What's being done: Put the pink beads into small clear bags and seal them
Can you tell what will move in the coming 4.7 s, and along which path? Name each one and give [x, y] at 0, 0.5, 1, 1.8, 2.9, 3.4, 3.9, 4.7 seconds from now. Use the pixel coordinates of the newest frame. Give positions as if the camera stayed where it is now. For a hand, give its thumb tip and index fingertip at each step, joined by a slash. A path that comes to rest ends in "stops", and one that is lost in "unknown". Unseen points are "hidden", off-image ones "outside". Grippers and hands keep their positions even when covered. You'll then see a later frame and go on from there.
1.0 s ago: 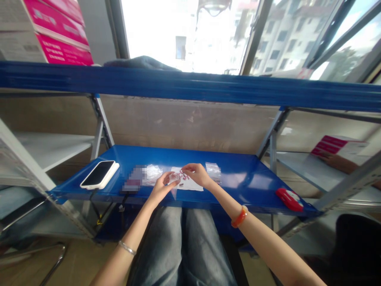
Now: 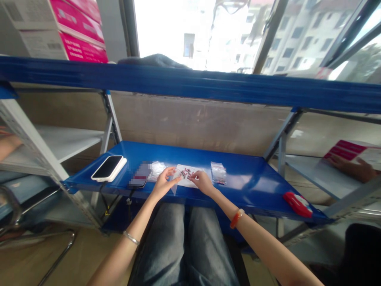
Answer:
small clear zip bag: [174, 182] [177, 179] [178, 181] [181, 179] [185, 184] [194, 193] [216, 186] [222, 174]
left hand: [181, 177]/[176, 169] [183, 176]/[179, 168] [176, 170]/[174, 171] [177, 169]/[176, 171] [182, 175]/[181, 178] [190, 182]/[191, 182] [214, 177]/[214, 178] [204, 173]/[205, 166]
right hand: [190, 178]/[190, 179] [181, 174]/[180, 172] [183, 175]/[182, 170] [188, 169]/[188, 171] [183, 176]/[183, 179] [192, 184]/[190, 185] [217, 179]/[213, 179] [226, 173]/[225, 163]

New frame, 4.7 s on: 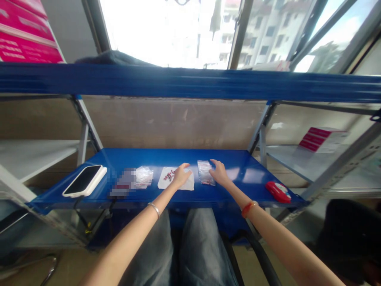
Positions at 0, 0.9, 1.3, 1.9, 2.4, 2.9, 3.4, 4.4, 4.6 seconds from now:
small clear zip bag: [144, 176] [142, 178] [165, 180] [170, 186] [168, 191] [169, 192] [171, 190] [166, 188] [166, 188]
left hand: [189, 173]/[190, 167] [142, 184]/[144, 179] [160, 189]/[164, 182] [174, 192]/[173, 199] [171, 186]/[169, 203] [171, 183]/[173, 197] [169, 185]/[165, 197] [175, 197]/[172, 176] [175, 196]/[171, 177]
right hand: [211, 171]/[210, 161] [171, 195]/[168, 196] [164, 184]/[161, 189] [170, 185]/[172, 192] [169, 182]/[171, 195] [171, 181]/[176, 193] [178, 185]/[181, 187] [171, 192]/[167, 181] [169, 189]/[166, 185]

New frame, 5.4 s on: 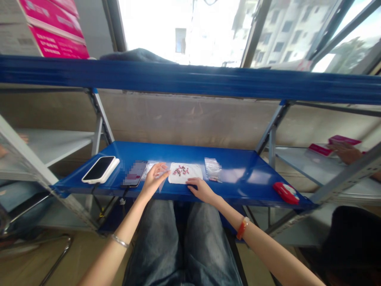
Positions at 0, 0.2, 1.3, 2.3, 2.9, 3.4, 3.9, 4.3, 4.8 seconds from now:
small clear zip bag: [162, 176] [162, 177] [175, 183] [174, 188] stops
left hand: [169, 172]/[165, 165] [166, 170]/[164, 163] [181, 183]/[175, 174] [177, 182]/[177, 175] [173, 181]/[174, 174] [177, 183]/[176, 176] [178, 184]/[177, 175] [176, 184]/[174, 175] [175, 184]/[174, 175]
right hand: [188, 187]/[184, 183] [192, 190]/[188, 188] [181, 167]/[181, 168] [188, 168]/[188, 169] [191, 172]/[191, 171] [192, 176]/[191, 175] [178, 175]/[177, 175] [191, 169]/[188, 168] [190, 169]/[190, 169]

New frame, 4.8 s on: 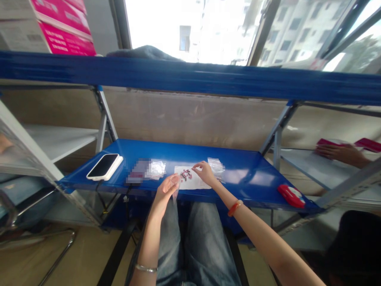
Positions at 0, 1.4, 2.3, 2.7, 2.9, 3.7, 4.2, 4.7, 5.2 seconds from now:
small clear zip bag: [176, 188] [173, 187] [173, 189] [173, 187] [174, 187] [178, 182] [177, 182] [183, 184] [185, 186]
right hand: [193, 168]/[193, 168] [181, 178]/[181, 178] [186, 180]/[186, 177] [187, 177]/[185, 177] [186, 176]/[185, 177] [181, 170]/[182, 173] [178, 181]/[178, 185] [189, 177]/[186, 172] [190, 178]/[188, 174]

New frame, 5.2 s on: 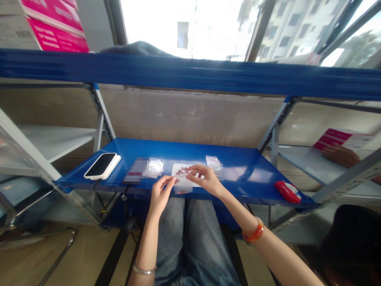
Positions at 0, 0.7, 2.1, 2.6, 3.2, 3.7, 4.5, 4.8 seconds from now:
small clear zip bag: [183, 184] [183, 186] [188, 190] [205, 183] [215, 168] stops
small clear zip bag: hidden hidden [156, 168] [156, 168] [156, 168] [156, 168] [154, 167] [162, 172]
left hand: [175, 179]/[176, 179] [179, 178]/[180, 180] [182, 182]/[184, 182] [204, 173]/[205, 174] [211, 160]/[212, 158] unknown
right hand: [187, 176]/[186, 172] [184, 178]/[184, 179] [186, 180]/[184, 183] [209, 173]/[205, 174] [219, 160]/[219, 160] [224, 157]/[226, 157] [166, 181]/[164, 179] [168, 174]/[164, 177]

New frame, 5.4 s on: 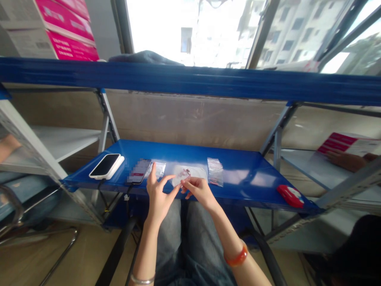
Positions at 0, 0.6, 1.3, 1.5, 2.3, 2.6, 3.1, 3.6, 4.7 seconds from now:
small clear zip bag: [178, 181] [183, 190] [186, 193] [187, 192] [187, 191] [182, 192] [180, 194] [180, 193] [175, 192]
left hand: [178, 184]/[176, 179] [185, 189]/[186, 196] [184, 187]/[185, 193] [183, 187]/[184, 191] [187, 188]/[189, 190] [184, 195]/[186, 181] [188, 200]/[187, 183] [189, 198]/[188, 184] [175, 188]/[178, 182]
right hand: [182, 180]/[181, 186] [183, 182]/[185, 192] [187, 186]/[190, 194] [187, 186]/[189, 194] [189, 187]/[187, 186] [187, 194]/[187, 186] [188, 192]/[184, 193] [190, 191]/[184, 192] [179, 175]/[178, 176]

